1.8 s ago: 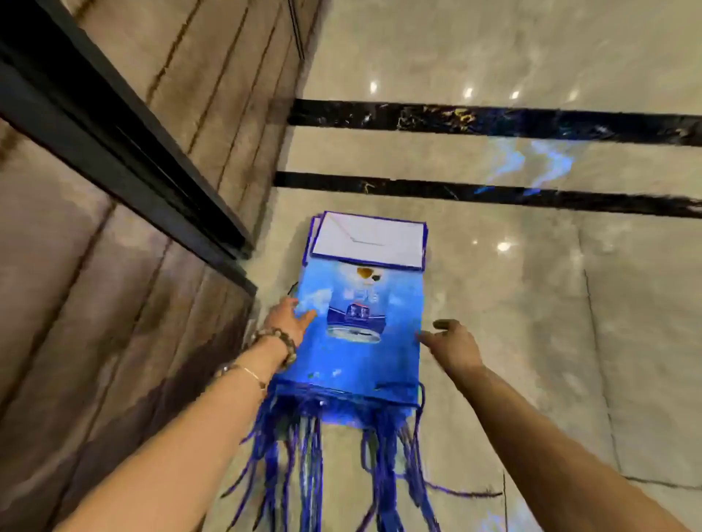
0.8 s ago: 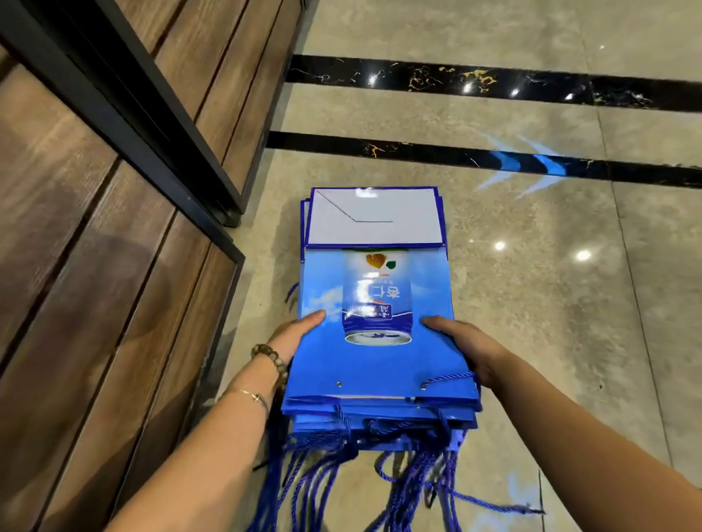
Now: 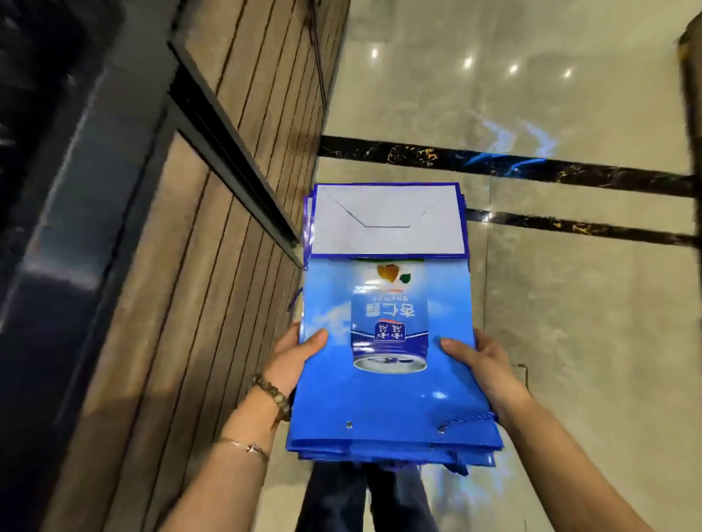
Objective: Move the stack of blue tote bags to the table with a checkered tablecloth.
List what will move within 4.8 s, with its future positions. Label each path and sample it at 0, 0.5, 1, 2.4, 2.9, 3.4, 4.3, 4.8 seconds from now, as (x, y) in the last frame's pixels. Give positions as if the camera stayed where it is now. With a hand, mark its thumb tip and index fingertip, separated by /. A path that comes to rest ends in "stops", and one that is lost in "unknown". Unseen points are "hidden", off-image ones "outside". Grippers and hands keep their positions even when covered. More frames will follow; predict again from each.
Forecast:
stack of blue tote bags: (389, 320) (692, 520) hidden hidden hidden hidden hidden hidden
blue tote bag with rope handles: (389, 313) outside hidden hidden hidden hidden hidden hidden
left hand: (324, 337)/(328, 330) outside/(486, 464) unknown
right hand: (431, 346)/(436, 335) outside unknown

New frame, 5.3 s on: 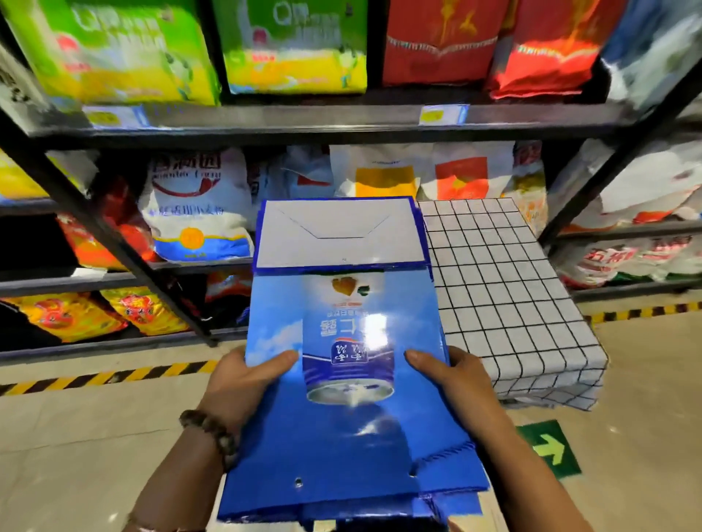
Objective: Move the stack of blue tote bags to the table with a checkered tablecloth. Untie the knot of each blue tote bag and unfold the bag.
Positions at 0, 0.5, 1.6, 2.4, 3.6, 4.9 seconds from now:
stack of blue tote bags: (347, 351) (378, 286) (380, 335) (420, 398) stops
blue tote bag with rope handles: (347, 338) (375, 281) (367, 274) (400, 308) (401, 313) (395, 330)
left hand: (297, 354)/(296, 355) (337, 290)/(334, 291) (343, 288)/(316, 305) (443, 322)/(439, 314) (380, 263)/(390, 275) (404, 357)/(381, 342)
right hand: (406, 355)/(410, 355) (416, 285)/(419, 288) (405, 287)/(402, 289) (470, 335)/(461, 345) (407, 329)/(422, 337) (389, 330)/(395, 336)

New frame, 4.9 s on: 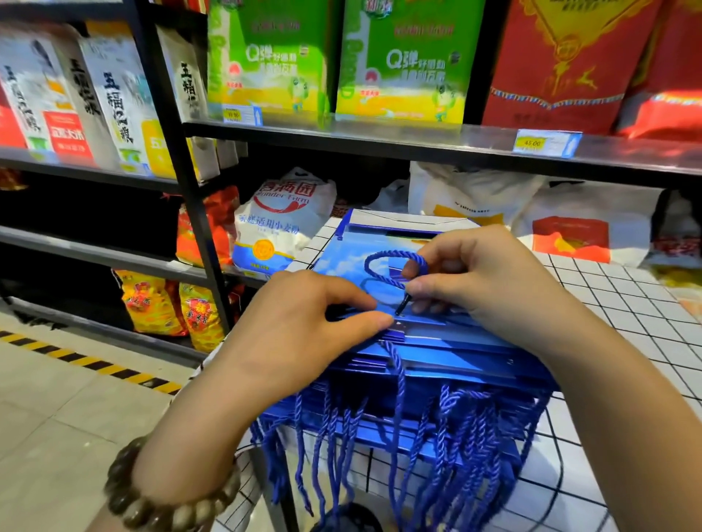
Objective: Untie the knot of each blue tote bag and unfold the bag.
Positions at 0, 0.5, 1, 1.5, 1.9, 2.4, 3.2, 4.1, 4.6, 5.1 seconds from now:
blue tote bag with rope handles: (406, 280) (411, 278) (410, 277) (411, 278) (414, 279) (416, 274) (440, 155) (406, 274) (405, 267) (412, 268)
left hand: (407, 318)/(383, 307) (383, 280)/(372, 288) (406, 281)/(372, 293) (392, 293)/(377, 314) (413, 317)/(377, 322) (378, 279)/(373, 280) (511, 293)/(449, 169) (415, 351)/(409, 312) (424, 269)/(441, 251) (435, 246)/(448, 230)
right hand: (399, 289)/(402, 284) (397, 285)/(365, 254) (395, 286)/(363, 239) (394, 294)/(374, 286) (376, 286)/(390, 308) (367, 357)/(396, 331) (548, 141)/(536, 150) (422, 339)/(411, 306) (397, 297)/(387, 281) (443, 252)/(456, 292)

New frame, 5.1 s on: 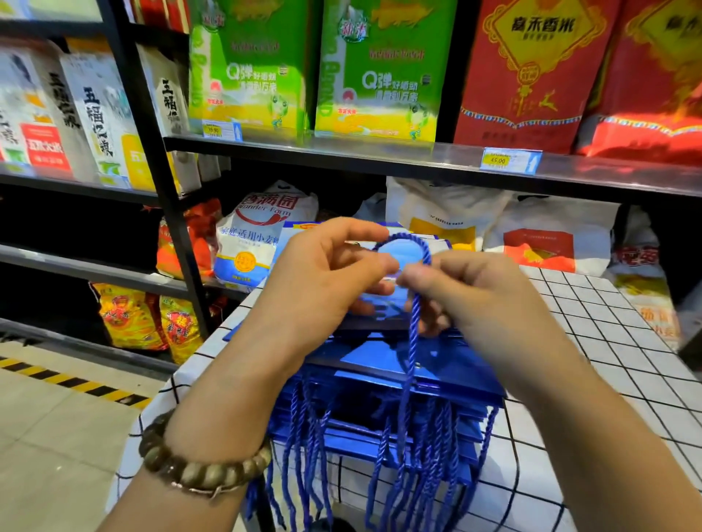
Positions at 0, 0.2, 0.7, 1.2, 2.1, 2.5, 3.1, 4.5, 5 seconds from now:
blue tote bag with rope handles: (367, 280) (360, 269) (360, 273) (364, 270) (359, 270) (356, 262) (354, 268) (365, 281) (377, 268)
left hand: (389, 259)/(400, 243) (442, 305)/(422, 332) (446, 241)/(427, 272) (421, 323)/(408, 308) (413, 313)/(401, 319) (373, 305)/(394, 284) (430, 292)/(396, 302) (345, 256)/(323, 272) (287, 264)/(275, 281)
right hand: (396, 264)/(408, 301) (427, 204)/(424, 225) (430, 294)/(431, 308) (438, 288)/(449, 275) (422, 286)/(429, 275) (422, 288)/(407, 259) (421, 301)/(399, 270) (426, 291)/(473, 316) (453, 276)/(490, 297)

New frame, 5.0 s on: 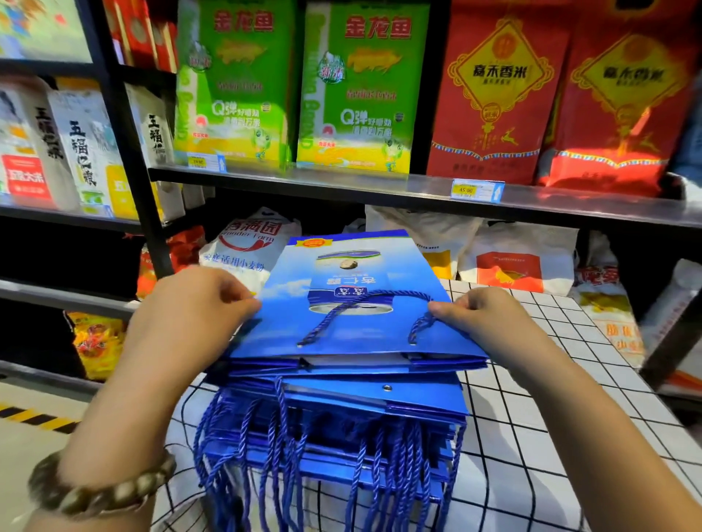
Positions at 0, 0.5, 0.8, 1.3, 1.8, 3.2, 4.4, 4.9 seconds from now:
blue tote bag with rope handles: (351, 294) (384, 268) (458, 276) (555, 373) (539, 371) (523, 370) stops
blue tote bag with rope handles: (351, 384) (351, 384) (351, 384) (351, 384) (351, 384) (353, 318) stops
left hand: (266, 292)/(254, 308) (289, 275)/(273, 314) (389, 285)/(342, 307) (518, 384)/(490, 365) (595, 465)/(564, 407) (299, 404)/(318, 362) (385, 318)/(365, 330) (389, 316)/(365, 351)
right hand: (422, 300)/(455, 319) (466, 299)/(461, 293) (546, 301)/(548, 302) (640, 398)/(654, 400) (554, 376)/(567, 346) (341, 374)/(326, 350) (379, 245)/(375, 266) (390, 248)/(384, 289)

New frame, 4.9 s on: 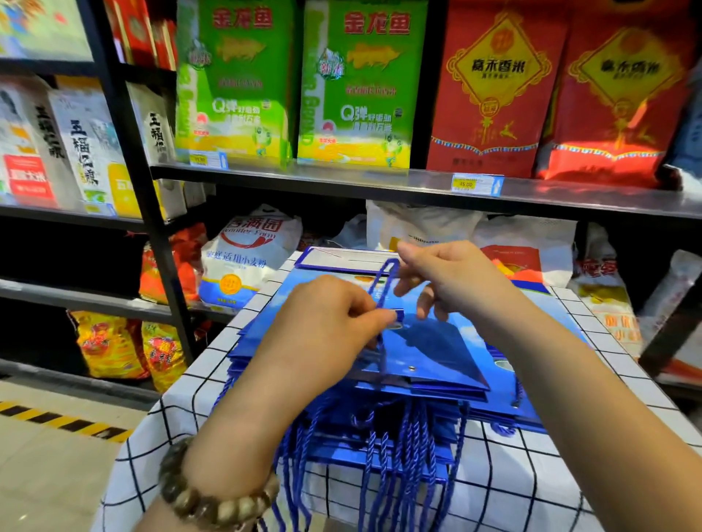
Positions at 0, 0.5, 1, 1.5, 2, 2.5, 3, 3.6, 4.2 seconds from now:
blue tote bag with rope handles: (362, 309) (362, 312) (361, 309) (357, 305) (355, 305) (354, 306) (356, 307) (382, 198) (369, 303)
left hand: (395, 306)/(372, 339) (418, 301)/(414, 295) (376, 364)/(392, 359) (413, 344)/(385, 361) (392, 361)/(376, 377) (395, 373)/(378, 394) (415, 393)/(383, 386) (314, 180)/(324, 200) (388, 358)/(385, 360)
right hand: (394, 240)/(389, 279) (412, 338)/(411, 336) (403, 357)/(401, 335) (407, 341)/(381, 318) (406, 338)/(380, 318) (397, 332)/(409, 347) (422, 328)/(403, 322) (356, 328)/(383, 228) (386, 376)/(380, 347)

